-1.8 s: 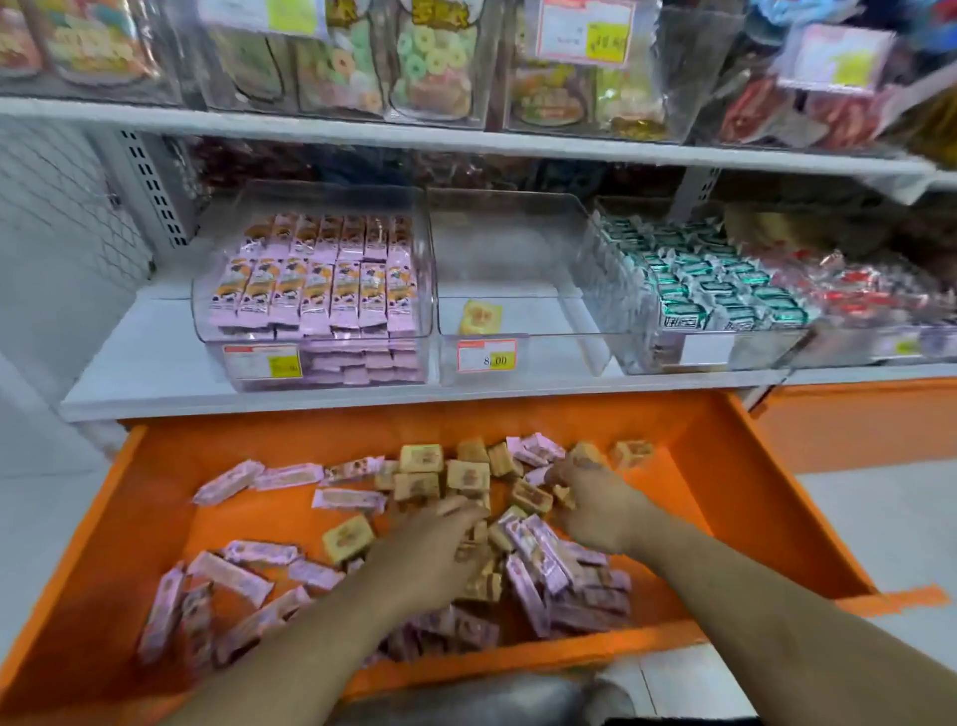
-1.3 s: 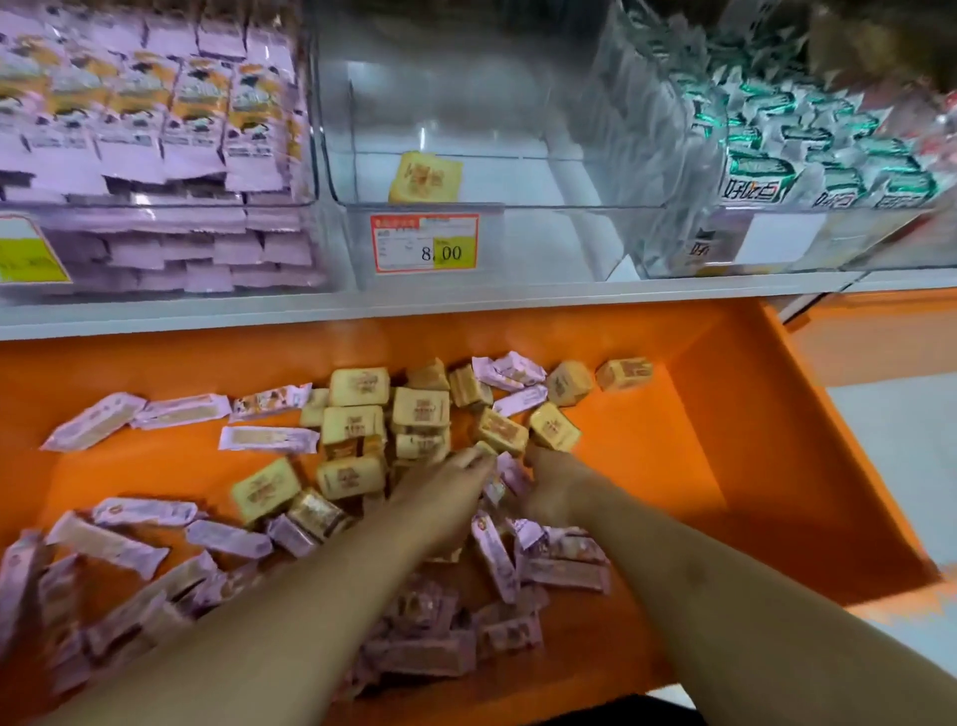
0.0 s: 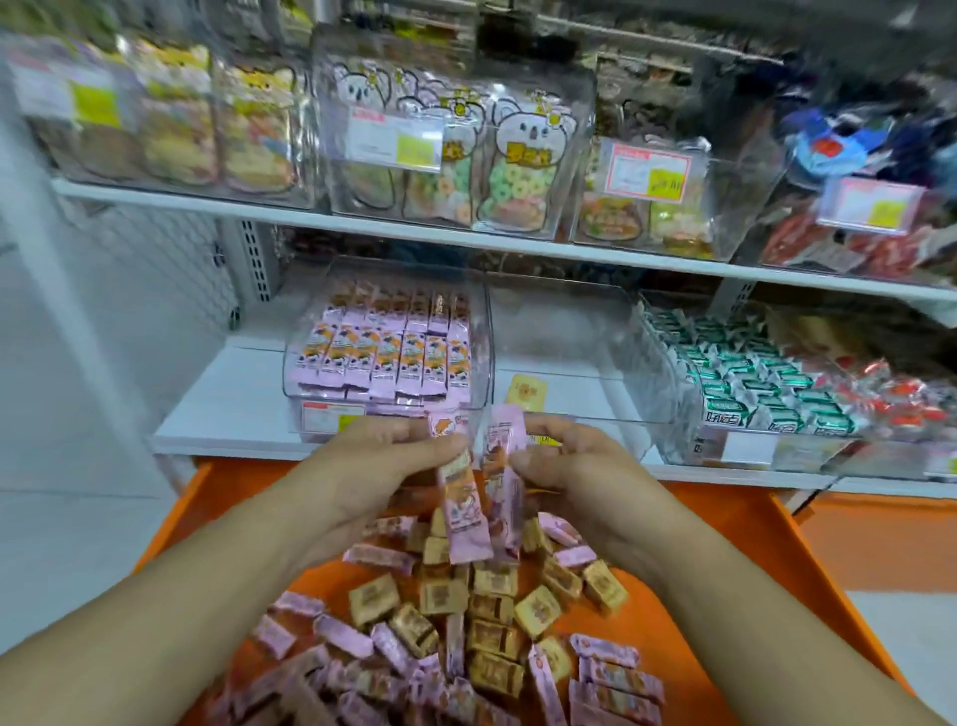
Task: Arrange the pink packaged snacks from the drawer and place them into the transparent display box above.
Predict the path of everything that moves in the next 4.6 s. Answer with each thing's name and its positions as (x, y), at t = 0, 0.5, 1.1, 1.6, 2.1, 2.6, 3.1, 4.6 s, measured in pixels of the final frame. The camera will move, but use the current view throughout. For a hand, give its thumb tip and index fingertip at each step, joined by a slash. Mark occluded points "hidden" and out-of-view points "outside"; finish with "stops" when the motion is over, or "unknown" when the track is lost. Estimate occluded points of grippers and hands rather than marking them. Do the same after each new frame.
pink snack packet: (459, 486) (446, 437) (398, 444) (446, 472) (421, 430) (388, 411) (343, 295) (336, 286)
pink snack packet: (505, 479) (486, 437) (476, 485) (480, 479) (457, 434) (426, 407) (372, 299) (360, 289)
left hand: (470, 442)/(457, 452) (457, 405)/(450, 411) (435, 417)/(415, 407) (473, 473)/(474, 459) (464, 429)/(426, 408) (411, 386)/(410, 396) (303, 325)/(294, 296) (349, 407)/(342, 359)
right hand: (511, 462)/(497, 440) (467, 405)/(476, 378) (492, 497)/(485, 463) (485, 439)/(501, 412) (412, 491)/(436, 362) (378, 460)/(406, 348) (335, 310)/(366, 264) (428, 408)/(441, 381)

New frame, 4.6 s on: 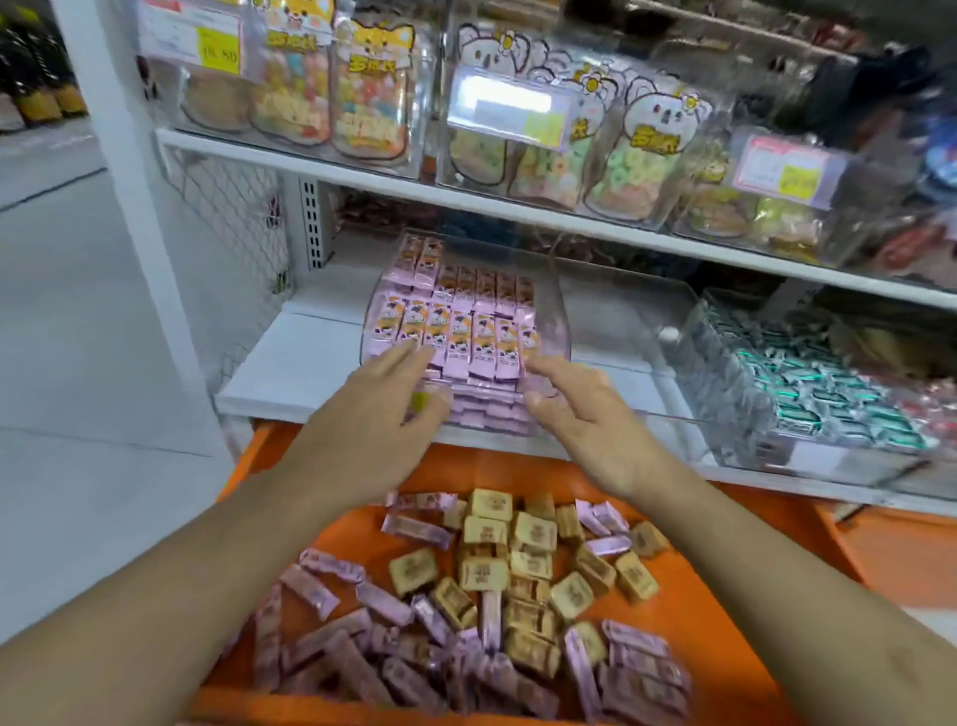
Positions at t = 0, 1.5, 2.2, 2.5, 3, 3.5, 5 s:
pink snack packet: hidden hidden (539, 498) (537, 476) (540, 469) (537, 480) (506, 444)
pink snack packet: hidden (602, 519) (597, 523) (581, 507) (563, 488) (564, 513) (541, 451)
left hand: (448, 386)/(434, 335) (551, 554)/(559, 530) (589, 485)/(570, 477) (549, 457)/(552, 448) (581, 474)/(583, 451) (573, 512)/(580, 490) (558, 456)/(539, 440)
right hand: (523, 393)/(525, 365) (600, 530)/(595, 517) (638, 479)/(628, 458) (600, 419)/(596, 439) (571, 400)/(588, 433) (588, 449)/(570, 404) (516, 506)/(533, 358)

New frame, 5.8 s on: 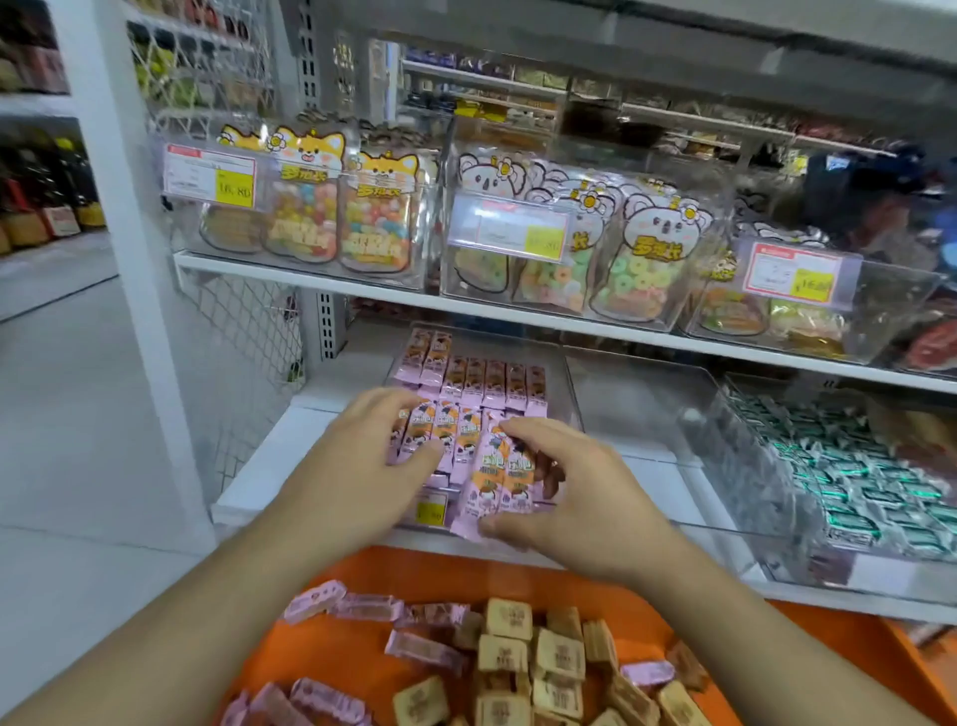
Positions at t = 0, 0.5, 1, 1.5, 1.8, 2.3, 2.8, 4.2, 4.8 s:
pink snack packet: (481, 481) (460, 365) stops
pink snack packet: (517, 479) (485, 361) (481, 363) stops
pink snack packet: hidden hidden hidden hidden hidden hidden hidden (536, 599) (532, 554)
pink snack packet: hidden hidden hidden hidden hidden hidden outside (572, 610) (569, 560)
left hand: (441, 435)/(423, 389) (417, 428)/(386, 362) (417, 433)/(390, 366) (418, 434)/(391, 371) (427, 466)/(405, 396) (499, 705)/(479, 618) outside (579, 587)/(551, 558) (577, 538)/(532, 511)
right hand: (477, 532)/(497, 420) (450, 384)/(464, 343) (451, 374)/(455, 336) (457, 373)/(456, 336) (480, 428)/(472, 383) (566, 708)/(548, 649) outside (591, 573)/(591, 524) (526, 636)/(552, 471)

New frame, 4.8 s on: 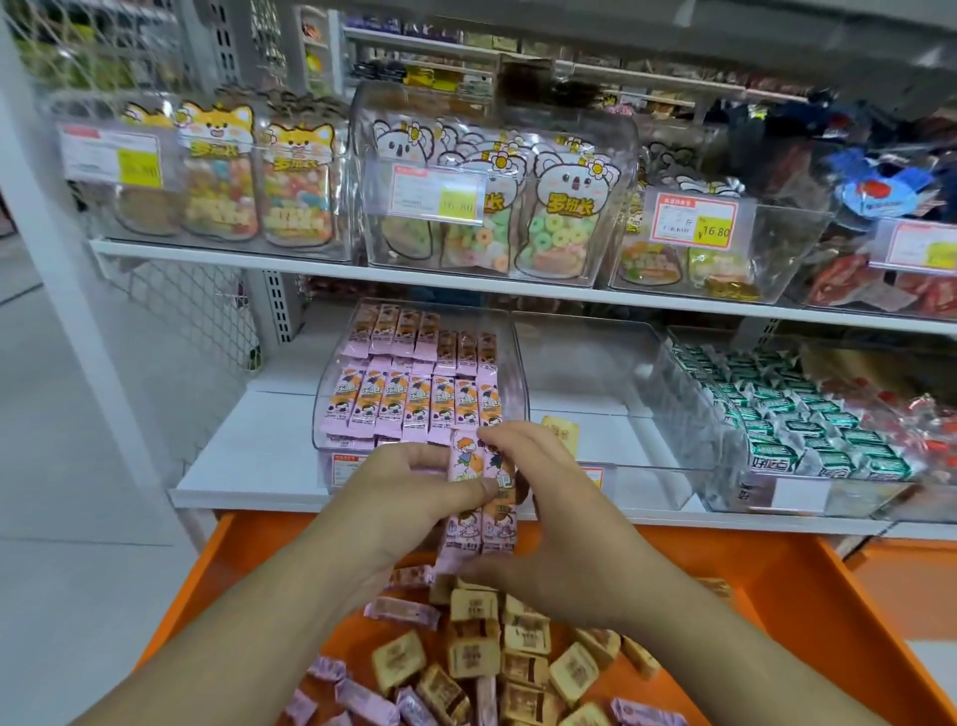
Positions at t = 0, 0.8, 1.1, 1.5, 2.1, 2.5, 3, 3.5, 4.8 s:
pink snack packet: (462, 498) (454, 389) (450, 346) (446, 340) stops
pink snack packet: (499, 501) (484, 387) (474, 340) stops
pink snack packet: hidden hidden hidden hidden hidden hidden outside (635, 712) (624, 571)
left hand: (503, 480)/(464, 461) (380, 390)/(355, 340) (361, 394)/(331, 346) (361, 394)/(337, 354) (358, 397)/(335, 353) (383, 413)/(366, 361) (531, 634)/(527, 586) outside (540, 610)/(523, 572)
right hand: (454, 568)/(478, 422) (447, 422)/(470, 341) (440, 367)/(458, 309) (450, 361)/(453, 312) (438, 351)/(449, 311) (467, 395)/(471, 342) (593, 624)/(585, 570) outside/(622, 675) (619, 558)/(594, 533)

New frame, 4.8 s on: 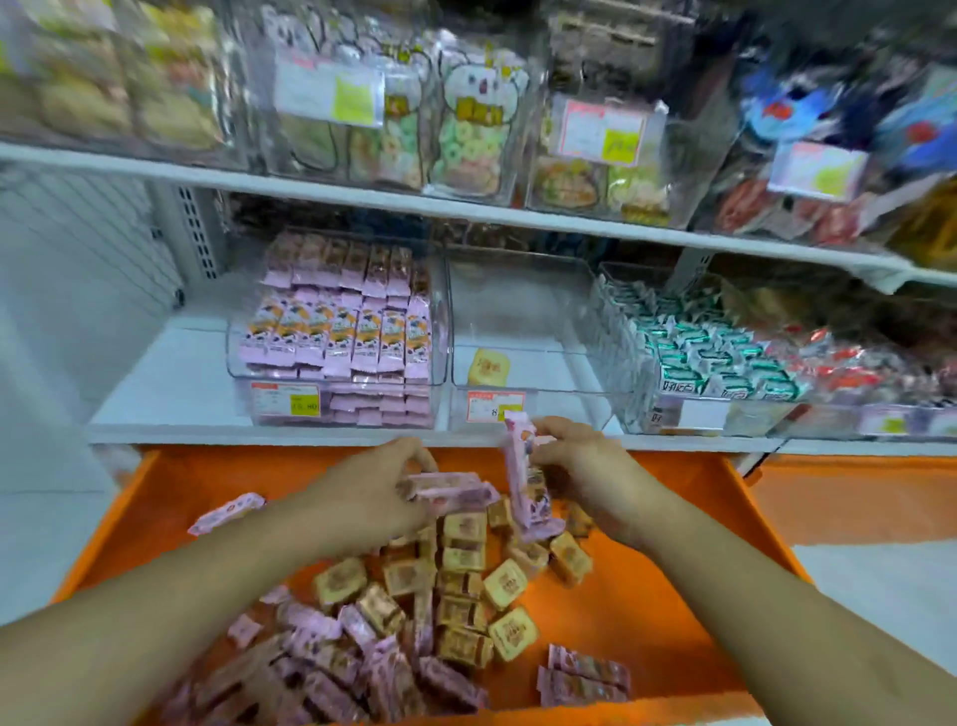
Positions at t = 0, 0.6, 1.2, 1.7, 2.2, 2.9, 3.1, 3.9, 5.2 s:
pink snack packet: (449, 491) (420, 414) (403, 404) (380, 381) (341, 316) (341, 317) (335, 318) (267, 316) (259, 304)
pink snack packet: (526, 476) (458, 411) (443, 387) (413, 365) (418, 304) (423, 279) stops
left hand: (449, 515)/(436, 483) (428, 431)/(425, 407) (402, 413)/(405, 380) (413, 410)/(385, 368) (364, 302)/(325, 275) (358, 300)/(331, 289) (364, 306)/(332, 291) (248, 313)/(259, 294) (198, 293)/(229, 293)
right hand: (526, 468)/(508, 449) (441, 397)/(455, 366) (435, 383)/(467, 321) (395, 420)/(434, 293) (399, 324)/(427, 251) (416, 285)/(421, 247) (406, 282)/(413, 237) (266, 348)/(226, 268) (243, 326)/(240, 275)

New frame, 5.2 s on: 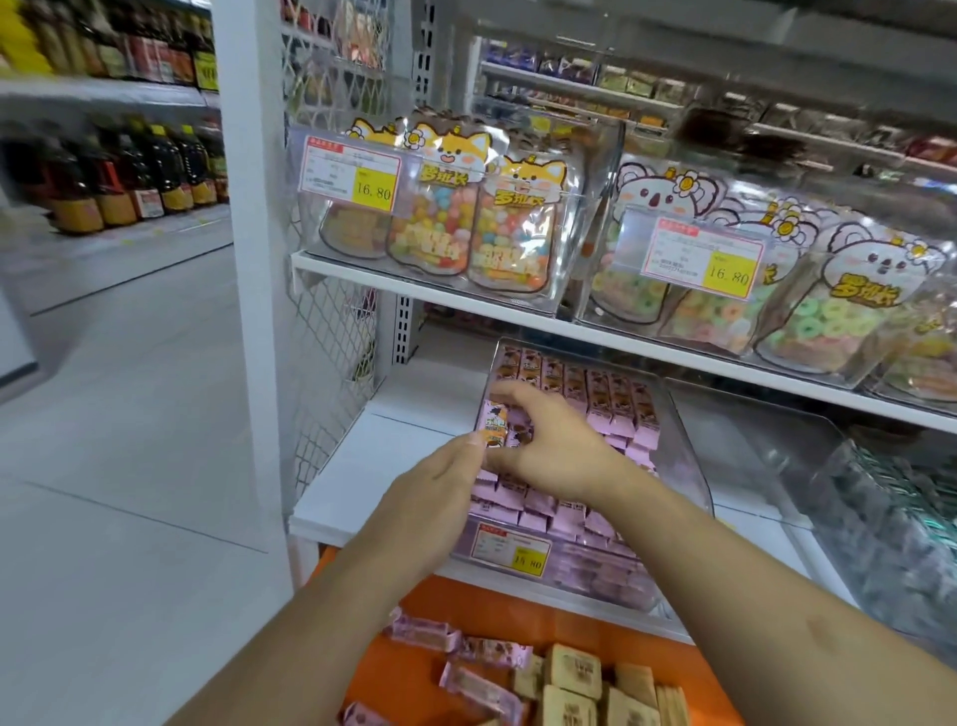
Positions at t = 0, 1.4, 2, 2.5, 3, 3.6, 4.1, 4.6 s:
pink snack packet: hidden hidden (420, 704) outside (670, 697) (662, 688) outside outside
pink snack packet: (495, 651) (495, 651) (484, 662) (617, 714) (789, 689) outside outside outside
left hand: (473, 428)/(481, 419) (440, 724)/(411, 687) (410, 722)/(415, 707) outside outside/(655, 660) (704, 624)/(668, 605) outside/(691, 693) outside/(662, 661)
right hand: (482, 455)/(485, 396) (477, 696)/(496, 638) (509, 694)/(506, 678) outside outside outside/(815, 708) outside/(755, 684) outside/(721, 694)

